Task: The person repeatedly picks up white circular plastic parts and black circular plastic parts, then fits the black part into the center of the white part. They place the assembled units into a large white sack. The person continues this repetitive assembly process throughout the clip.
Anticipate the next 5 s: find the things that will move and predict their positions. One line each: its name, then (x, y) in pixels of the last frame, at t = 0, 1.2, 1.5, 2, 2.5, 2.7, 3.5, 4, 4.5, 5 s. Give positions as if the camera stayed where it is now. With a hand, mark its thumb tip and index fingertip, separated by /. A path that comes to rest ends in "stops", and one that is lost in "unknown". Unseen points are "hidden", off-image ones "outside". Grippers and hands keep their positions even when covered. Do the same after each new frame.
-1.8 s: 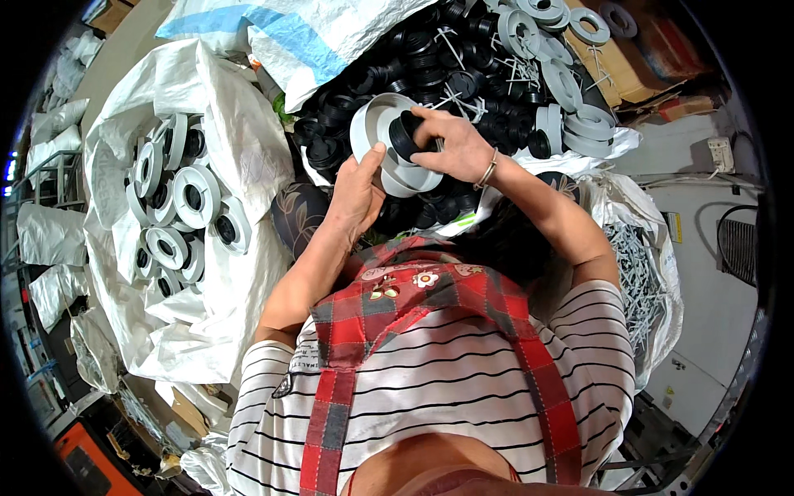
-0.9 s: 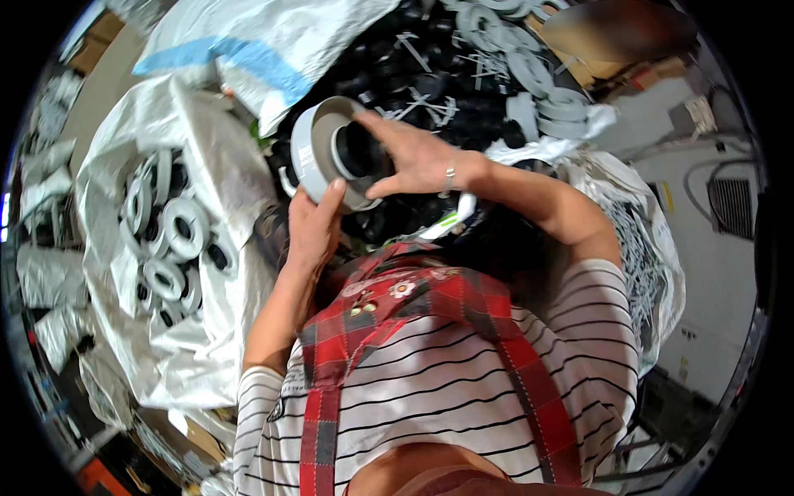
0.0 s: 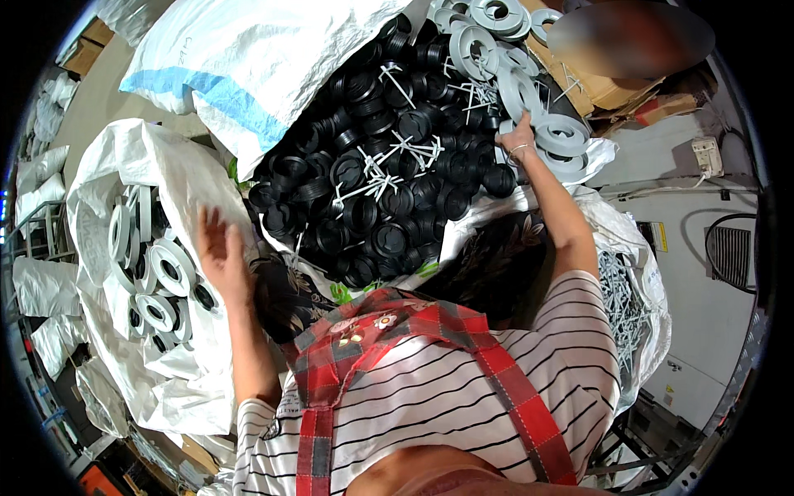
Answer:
white plastic ring: hidden (316, 181) (313, 197) (132, 219) (180, 324) stops
black threaded cap: hidden (312, 180) (318, 213) (133, 231) (147, 339) hidden hidden hidden hidden hidden
white plastic ring: hidden (383, 243) (383, 243) (380, 240) (312, 238) (270, 225) (244, 234) (285, 245) (248, 219) (122, 291)
black threaded cap: hidden hidden hidden hidden hidden hidden (271, 209) (302, 240) (280, 215) (121, 294)
white plastic ring: hidden (467, 156) (467, 156) (467, 156) (467, 156) (467, 156) (467, 156) (467, 156) (467, 156) (406, 140)
left hand: (235, 225)/(208, 204) (275, 211)/(289, 196) (269, 249)/(286, 232) (156, 274)/(139, 269) (274, 256)/(283, 243) (239, 259)/(238, 241) (224, 263)/(233, 242) (245, 271)/(269, 257) (256, 276)/(255, 266) (276, 236)/(259, 211)
right hand: (500, 138)/(525, 114) (318, 212)/(321, 186) (330, 247)/(292, 204) (366, 237)/(367, 187) (310, 190)/(328, 175) (302, 171)/(302, 157) (282, 249)/(287, 230) (323, 268)/(270, 257) (299, 217)/(318, 246) (405, 160)/(416, 146)

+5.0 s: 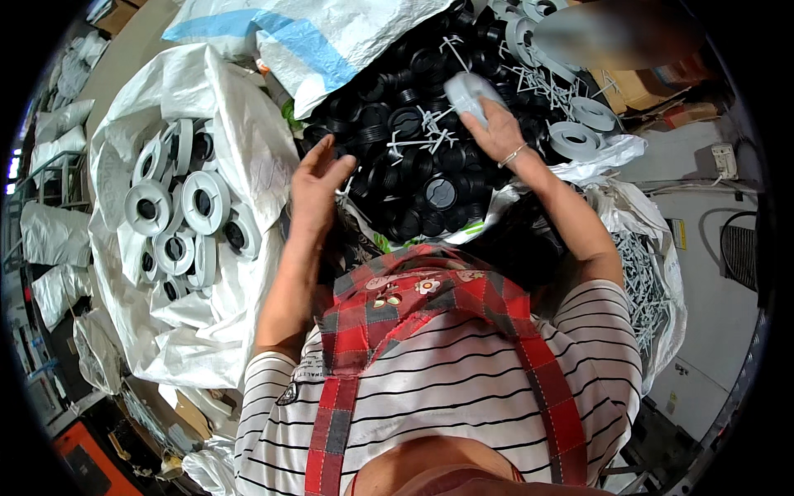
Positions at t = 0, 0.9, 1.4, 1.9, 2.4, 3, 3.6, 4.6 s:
white plastic ring: (473, 99) (397, 141) (402, 168) (393, 168) (389, 164) (155, 199) stops
black threaded cap: hidden (407, 132) (415, 162) (406, 164) (402, 164) (154, 199) stops
white plastic ring: (574, 140) (574, 140) (574, 140) (574, 140) (574, 140) (579, 142) hidden (391, 125)
left hand: (348, 156)/(328, 135) (377, 142)/(390, 135) (378, 171)/(395, 167) (375, 170)/(388, 165) (388, 170)/(394, 158) (210, 154)/(195, 143) (400, 167)/(396, 157) (358, 133)/(371, 127)
right hand: (470, 116)/(479, 108) (417, 156)/(417, 119) (442, 190)/(405, 155) (431, 192)/(397, 154) (415, 195)/(411, 141) (549, 152)/(566, 140) (530, 151)/(539, 154) (426, 81)/(423, 75)

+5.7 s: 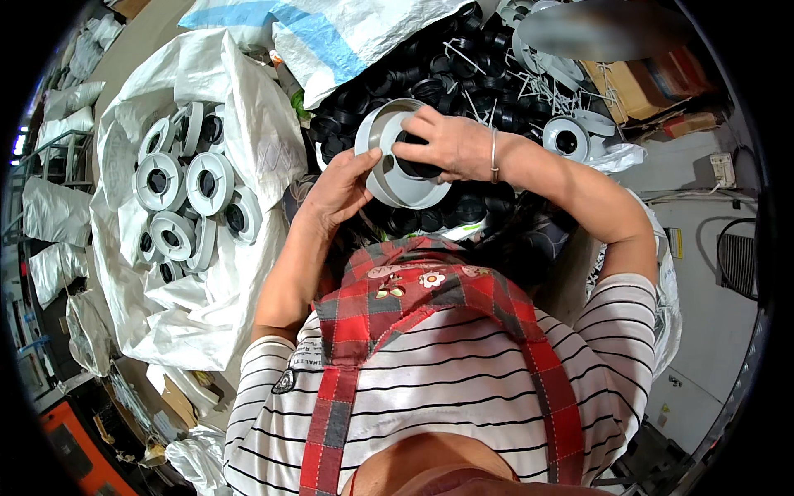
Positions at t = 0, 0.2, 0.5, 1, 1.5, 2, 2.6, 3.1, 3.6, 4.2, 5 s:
white plastic ring: (404, 154) (401, 151) (384, 136) (323, 130) (213, 189) (213, 189) (213, 189) (213, 189) (213, 189) (213, 189) hidden
black threaded cap: (419, 154) (419, 151) (402, 134) (343, 130) (273, 159) (210, 193) (210, 193) (210, 193) (210, 193) (210, 193) hidden
white plastic ring: hidden hidden hidden (537, 156) (486, 140) (344, 146) (398, 155) (395, 140) (353, 96) hidden hidden
black threaded cap: hidden hidden hidden hidden hidden (430, 110) (414, 154) (413, 145) (351, 121) hidden hidden
white plastic ring: (564, 140) (564, 140) (564, 140) (564, 140) (564, 140) (564, 140) (564, 140) (564, 140) (564, 140) (556, 145) (544, 134)
left hand: (375, 150)/(394, 149) (379, 150)/(396, 147) (386, 162)/(388, 146) (341, 164)/(323, 152) (376, 152)/(385, 156) (358, 145)/(363, 145) (370, 148)/(389, 148) (386, 164)/(391, 150) (338, 171)/(327, 152) (402, 122)/(391, 97) (518, 140)/(517, 98)
right hand: (447, 173)/(398, 144) (435, 174)/(400, 135) (407, 136)/(418, 155) (431, 148)/(436, 170) (487, 180)/(489, 155) (430, 131)/(434, 93) (435, 175)/(393, 141) (416, 171)/(398, 124) (444, 109)/(442, 134) (561, 142)/(563, 133) (549, 128)/(550, 122)

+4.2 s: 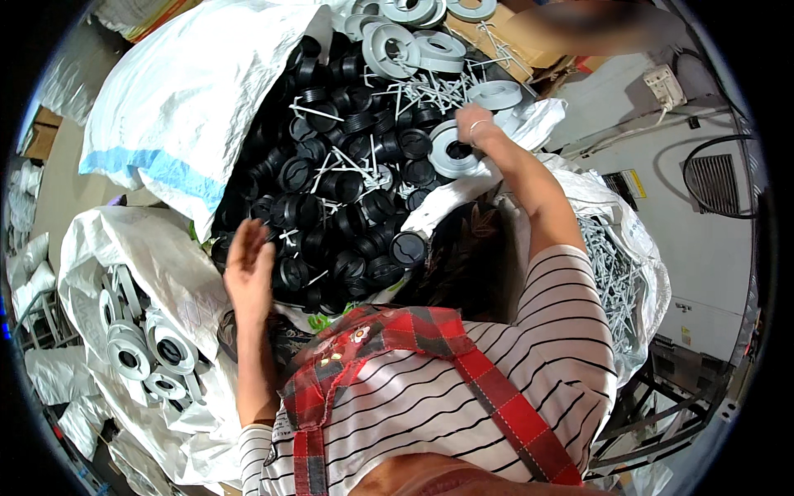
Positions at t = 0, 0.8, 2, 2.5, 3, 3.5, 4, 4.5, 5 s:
white plastic ring: (457, 149) (423, 167) (188, 221) (184, 226) (185, 229) (188, 234) (184, 233) (189, 240) (193, 232)
white plastic ring: (495, 94) (495, 94) (418, 118) (385, 171) stops
white plastic ring: (391, 50) (391, 50) (391, 50) (394, 58) (389, 230) stops
white plastic ring: (438, 52) (438, 52) (438, 52) (439, 49) (346, 153) (352, 187) hidden hidden hidden
white plastic ring: hidden hidden hidden hidden (359, 18) (373, 26) (314, 170) (308, 200) (308, 200)
stack of white plastic rings: (409, 7) (409, 7) (409, 7) (409, 7) (409, 7) (409, 7) (409, 7) (416, 27) (366, 58)
left hand: (267, 249)/(248, 223) (402, 183)/(383, 135) (189, 235)/(179, 227) (179, 235)/(180, 231) (174, 240)/(182, 233) (173, 247)/(186, 238) (170, 245)/(182, 236) (168, 249)/(181, 242) (180, 241)/(188, 235)
right hand: (464, 138)/(463, 126) (437, 144)/(435, 136) (449, 131)/(454, 87) (400, 56)/(436, 41) (374, 175)/(352, 132) (347, 46)/(370, 44) (356, 171)/(327, 150) (418, 26)/(439, 1) (385, 87)/(369, 64)

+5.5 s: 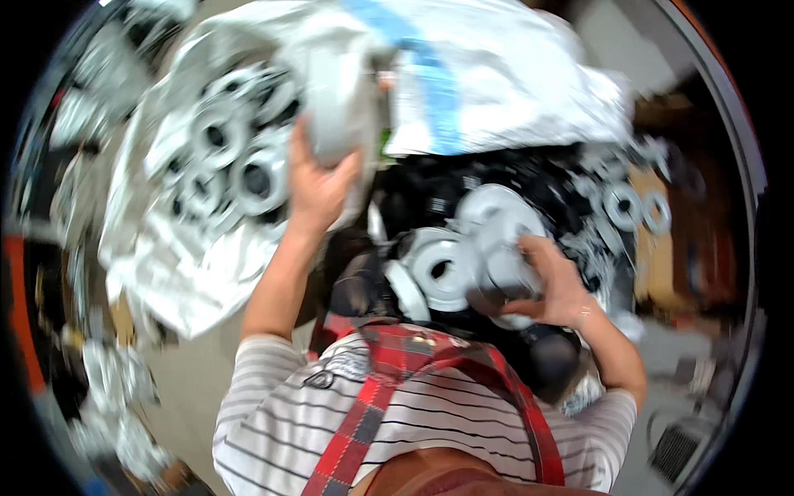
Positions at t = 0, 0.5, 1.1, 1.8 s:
white plastic ring: (330, 105) (219, 107) (180, 151) (376, 169)
stack of white plastic rings: (509, 258) (491, 290) stops
left hand: (356, 146)/(328, 116) (229, 134)/(228, 110) (195, 159)/(191, 158) (381, 180)/(385, 170)
right hand: (514, 300)/(521, 251) (522, 163)/(533, 163) (481, 110)/(490, 102) (486, 207)/(493, 181)

